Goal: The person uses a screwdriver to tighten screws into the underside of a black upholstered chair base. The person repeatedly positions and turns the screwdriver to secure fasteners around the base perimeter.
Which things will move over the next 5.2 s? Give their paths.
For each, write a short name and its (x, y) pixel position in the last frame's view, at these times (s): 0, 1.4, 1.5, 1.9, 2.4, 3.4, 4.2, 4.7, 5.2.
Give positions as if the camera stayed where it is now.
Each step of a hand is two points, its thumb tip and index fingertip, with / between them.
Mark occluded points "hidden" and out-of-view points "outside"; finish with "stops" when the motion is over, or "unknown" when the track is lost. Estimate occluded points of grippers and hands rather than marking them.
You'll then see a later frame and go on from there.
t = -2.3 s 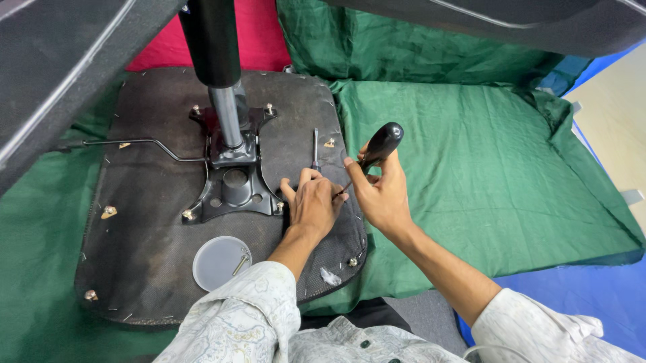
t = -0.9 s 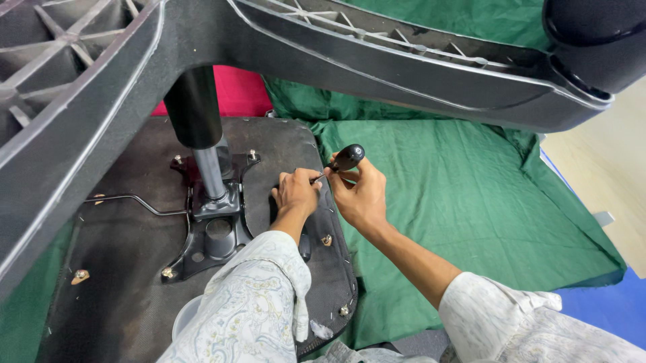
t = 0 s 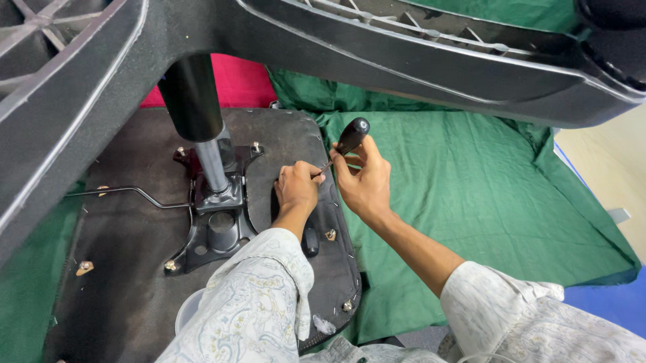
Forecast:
large black-handled screwdriver: (346, 142) (345, 149) (342, 152) (344, 150) (337, 142) (343, 146) (340, 143) (334, 148) (344, 142)
right hand: (334, 151)/(342, 141) (324, 158)/(338, 146) (323, 157)/(334, 147) (329, 162)/(336, 139) (324, 158)/(332, 145) (329, 156)/(331, 146) (326, 158)/(328, 145) (314, 159)/(327, 150) (319, 153)/(336, 140)

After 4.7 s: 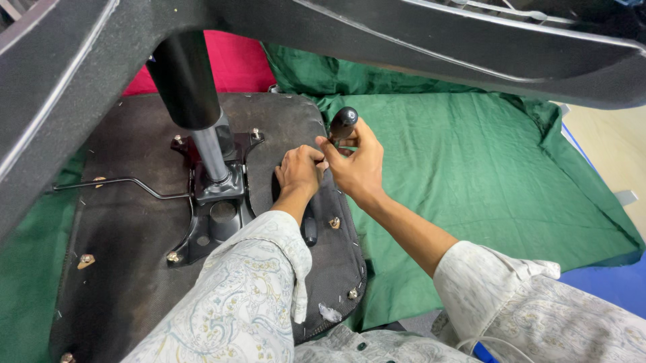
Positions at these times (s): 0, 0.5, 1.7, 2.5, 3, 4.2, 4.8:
large black-handled screwdriver: (340, 129) (351, 123) (371, 154) (332, 208) (320, 209) (124, 246) (69, 268)
left hand: (324, 163)/(325, 160) (325, 166)/(323, 159) (322, 179)/(315, 157) (274, 257)/(257, 220) (248, 260)/(239, 233) (119, 301)/(115, 289) (119, 300)/(109, 293)
right hand: (321, 140)/(334, 131) (325, 134)/(343, 121) (349, 161)/(358, 149) (315, 228)/(317, 209) (303, 229)/(305, 212) (104, 273)/(106, 248) (39, 301)/(57, 279)

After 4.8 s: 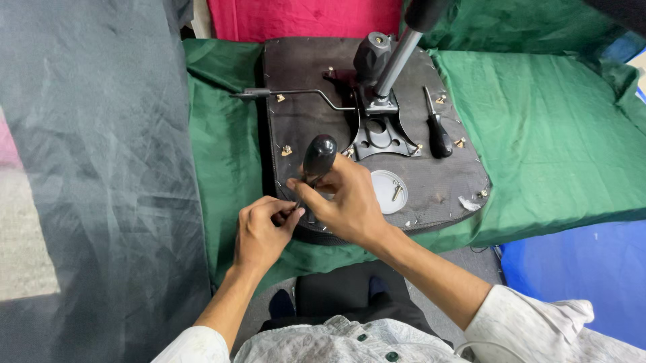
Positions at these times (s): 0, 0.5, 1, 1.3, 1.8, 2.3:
large black-handled screwdriver: (316, 165) (324, 181) (310, 172) (326, 160) (321, 160) (308, 164)
right hand: (293, 187)/(304, 173) (300, 199)/(305, 188) (289, 187)/(296, 177) (308, 186)/(310, 163) (295, 177)/(311, 177) (296, 189)/(313, 155)

